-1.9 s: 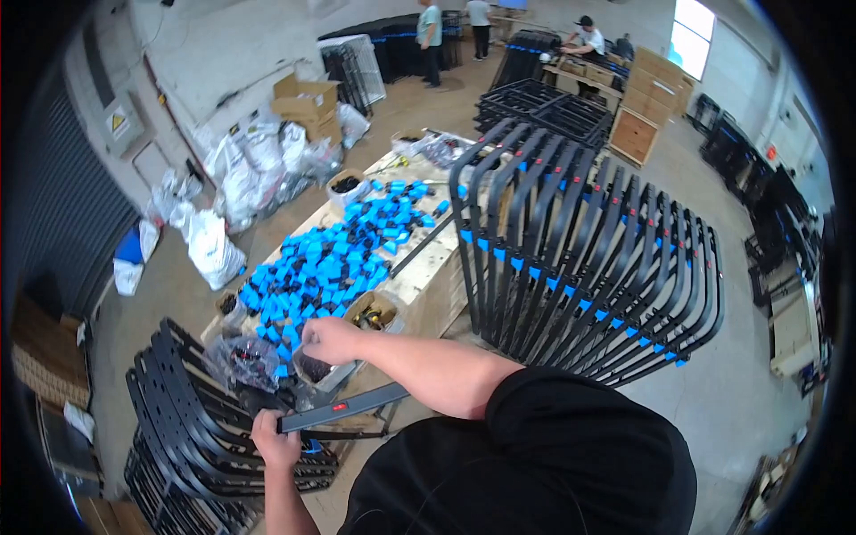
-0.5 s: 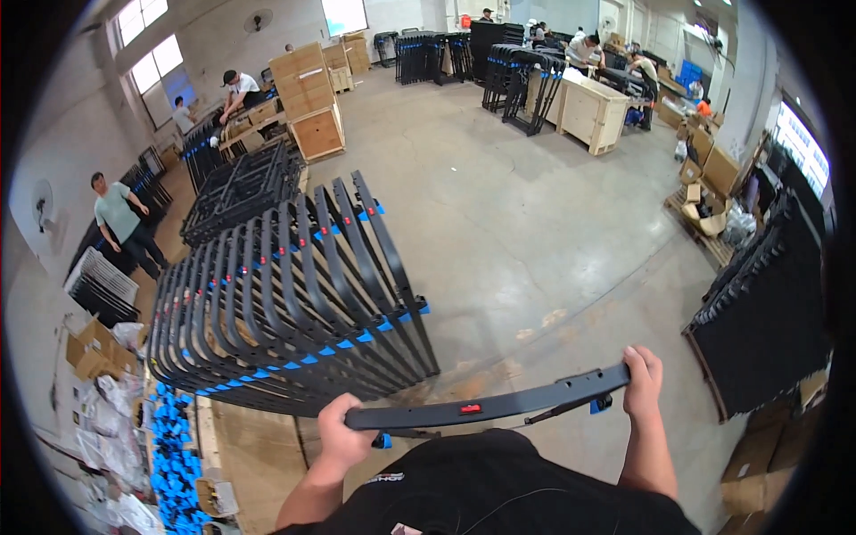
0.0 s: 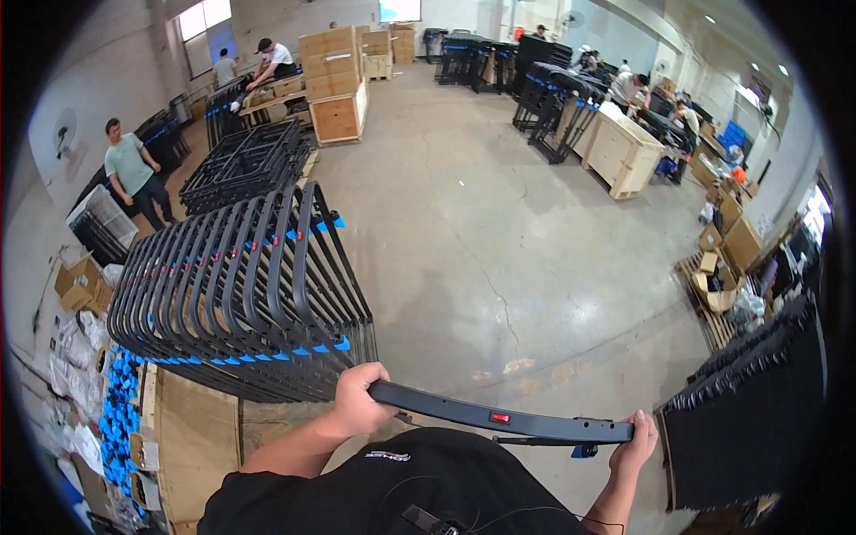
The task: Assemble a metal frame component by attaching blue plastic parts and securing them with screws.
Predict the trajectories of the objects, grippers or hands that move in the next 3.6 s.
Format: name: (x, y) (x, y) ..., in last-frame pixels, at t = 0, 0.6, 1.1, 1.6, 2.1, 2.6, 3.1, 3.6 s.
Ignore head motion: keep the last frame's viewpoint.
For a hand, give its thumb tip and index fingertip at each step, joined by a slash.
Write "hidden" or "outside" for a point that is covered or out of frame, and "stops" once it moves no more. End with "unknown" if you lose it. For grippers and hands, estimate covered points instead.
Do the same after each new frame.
black metal frame with red tab and blue parts: (499, 419) (432, 284) (348, 252) (335, 230) (323, 236) stops
left hand: (396, 399)/(382, 391) (357, 331)/(342, 330) (337, 355)/(332, 361) (343, 312)/(343, 314) (329, 316)/(325, 320) (335, 307)/(321, 315) (412, 449)/(416, 447) (414, 519)/(420, 519)
right hand: (641, 413)/(632, 429) (561, 225)/(560, 242) (380, 170)/(394, 175) (326, 182)/(334, 189) (318, 186)/(325, 195) (321, 179)/(325, 187) (410, 291)/(416, 293) (378, 396)/(387, 391)

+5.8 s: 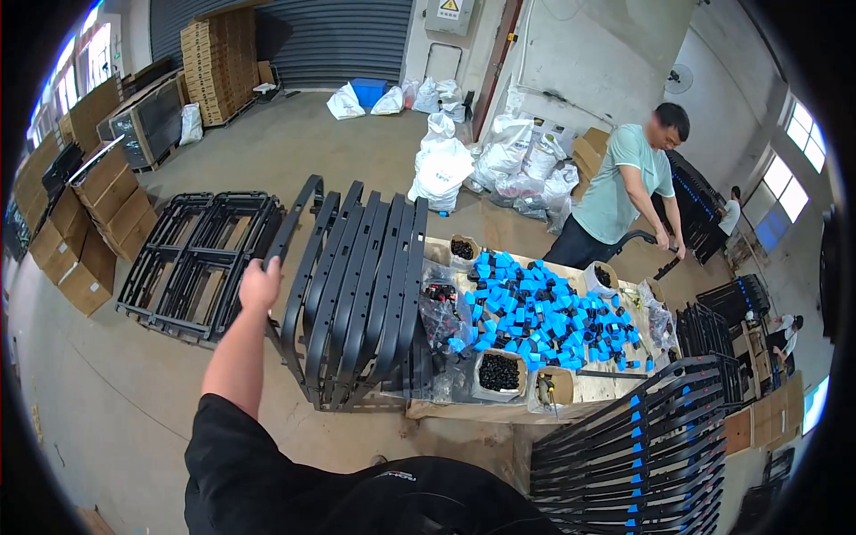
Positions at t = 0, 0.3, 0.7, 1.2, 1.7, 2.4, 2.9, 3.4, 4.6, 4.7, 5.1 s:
black U-shaped metal frame: (288, 230) (233, 238) (186, 377) (291, 502) (386, 526) (521, 449) (533, 412) (522, 375) (535, 381) stops
left hand: (275, 260)/(263, 267) (219, 282)/(208, 290) (233, 449)/(228, 443) (403, 511)/(402, 512) outside (430, 463)/(432, 475) (457, 397)/(456, 409) (458, 358)/(452, 374) (442, 361)/(444, 370) stops
right hand: (504, 464)/(513, 461) (505, 457)/(514, 453) (516, 476)/(522, 470) (518, 470)/(520, 461) (454, 463)/(457, 450) (608, 428)/(616, 423) (610, 409)/(617, 407) (603, 381)/(607, 376) (541, 392)/(536, 386) (547, 393)/(542, 387) (536, 385)/(531, 383)

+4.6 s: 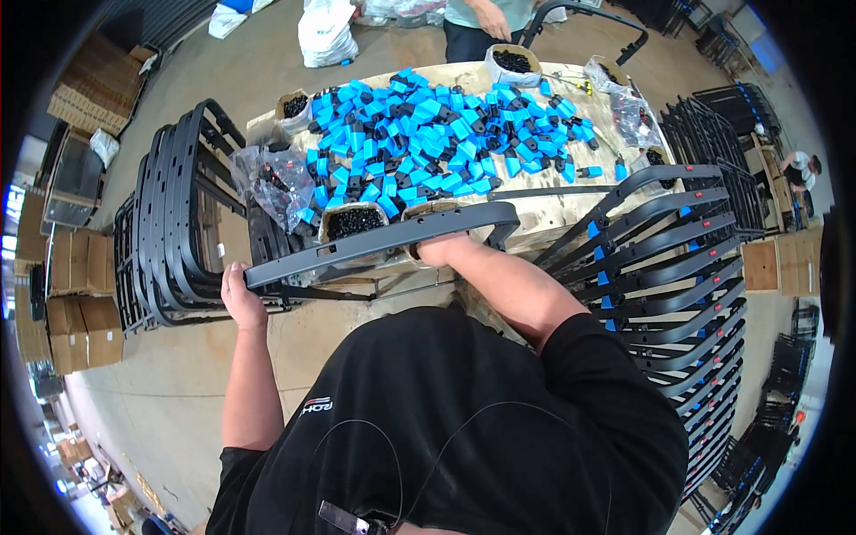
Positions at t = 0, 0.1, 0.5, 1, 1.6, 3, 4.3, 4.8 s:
black U-shaped metal frame: (381, 238) (375, 241) (371, 244) (363, 247) (364, 248) (386, 240) stops
handful of small black screws: hidden hidden hidden hidden hidden (450, 269) (491, 308) (485, 305)
left hand: (233, 266)/(247, 270) (232, 266)/(247, 270) (235, 269)/(252, 273) (239, 269)/(257, 271) (239, 270)/(257, 272) (336, 316)/(342, 323) (363, 237)/(355, 231) (364, 241)/(360, 240)
right hand: (424, 242)/(423, 233) (437, 240)/(433, 231) (415, 234)/(418, 229) (426, 241)/(427, 239) (427, 239)/(429, 238) (454, 264)/(439, 249) (489, 284)/(487, 293) (482, 282)/(482, 292)

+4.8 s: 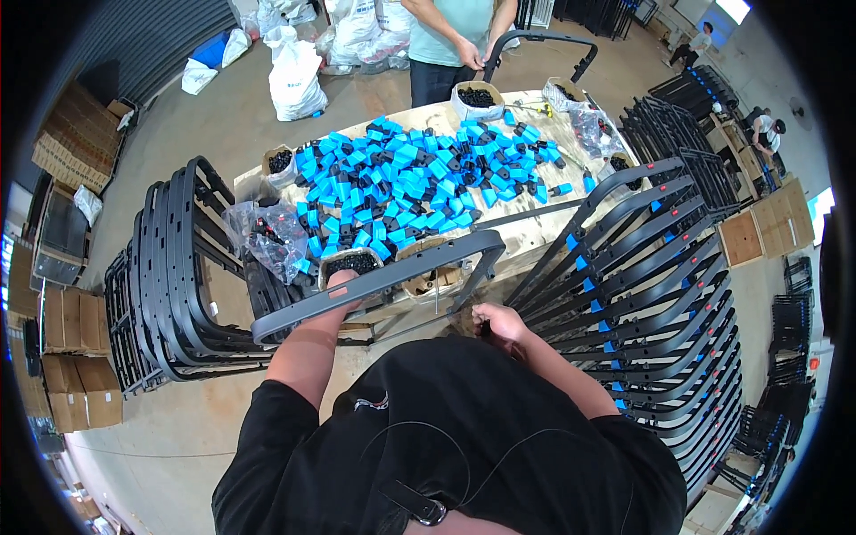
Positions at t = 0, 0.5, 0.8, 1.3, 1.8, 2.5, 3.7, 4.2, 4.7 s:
blue and black plastic part: hidden hidden hidden hidden hidden (359, 229) (467, 333) (498, 331) (471, 314)
handful of small black screws: (483, 328) (472, 316) hidden hidden hidden hidden (489, 339) (507, 330) hidden
left hand: (360, 285)/(356, 285) (431, 297)/(423, 289) (447, 287)/(435, 273) (440, 225)/(426, 212) (416, 188)/(402, 199) (361, 216)/(359, 219) (478, 344)/(484, 320) (499, 345)/(507, 328) (482, 330)/(472, 320)
right hand: (477, 307)/(479, 316) (471, 294)/(464, 305) (477, 284)/(485, 306) (531, 303)/(539, 320) (539, 316)/(545, 330) (508, 311)/(519, 322) (511, 293)/(467, 316) (508, 285)/(480, 312) (489, 316)/(489, 324)

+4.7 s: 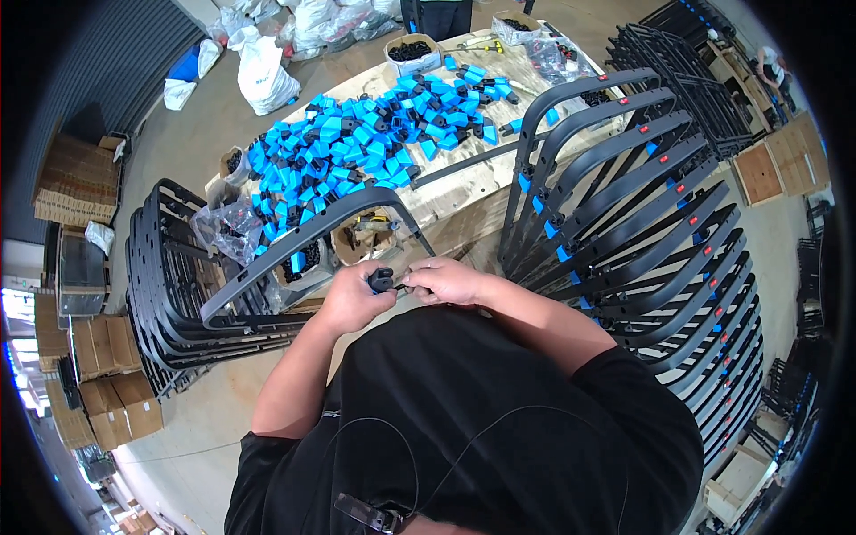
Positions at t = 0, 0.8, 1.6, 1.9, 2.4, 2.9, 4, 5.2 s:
blue and black plastic part: (380, 280) (426, 259) (427, 253) (425, 250) (419, 239) stops
handful of small black screws: hidden hidden hidden hidden (448, 246) (431, 264) (444, 258) hidden
left hand: (394, 295)/(386, 285) (433, 260)/(428, 258) (432, 251)/(429, 244) (431, 251)/(431, 246) (424, 261)/(417, 256) (432, 264)/(429, 250) (422, 258)/(417, 246) (406, 237)/(406, 251)
right hand: (406, 279)/(409, 288) (438, 229)/(438, 242) (430, 225)/(431, 237) (424, 227)/(427, 240) (439, 211)/(429, 239) (419, 220)/(398, 242) (426, 249)/(429, 255) (422, 238)/(430, 234)

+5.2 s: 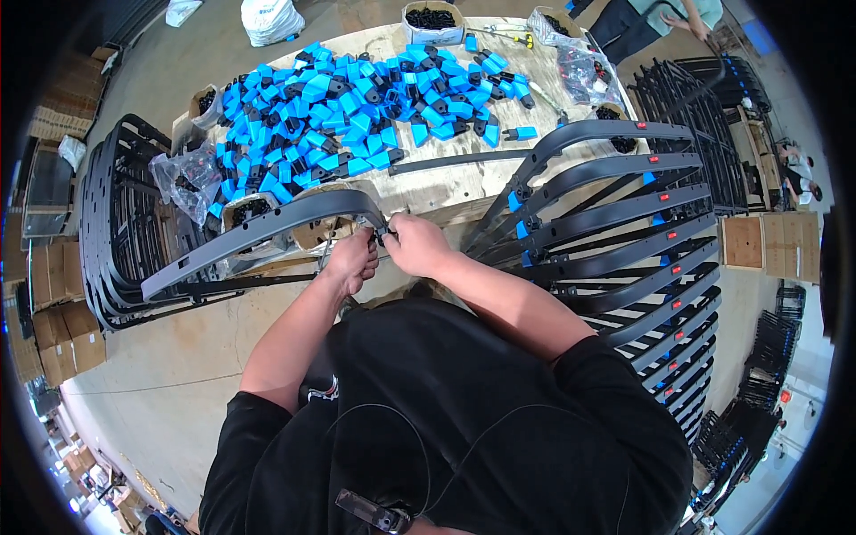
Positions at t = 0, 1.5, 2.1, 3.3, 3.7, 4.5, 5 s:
blue and black plastic part: (383, 235) (384, 233) (386, 236) (365, 246) stops
left hand: (372, 230)/(368, 248) (366, 226)/(374, 241) (339, 231)/(334, 227) (203, 343)/(193, 326) (198, 326)/(198, 319) (195, 298)/(200, 302) (200, 293)/(206, 298)
right hand: (388, 238)/(398, 235) (388, 237)/(398, 233) (394, 237)/(402, 236) (210, 299)/(195, 307) (216, 312)/(222, 317) (214, 320)/(221, 304) (213, 313)/(218, 306)

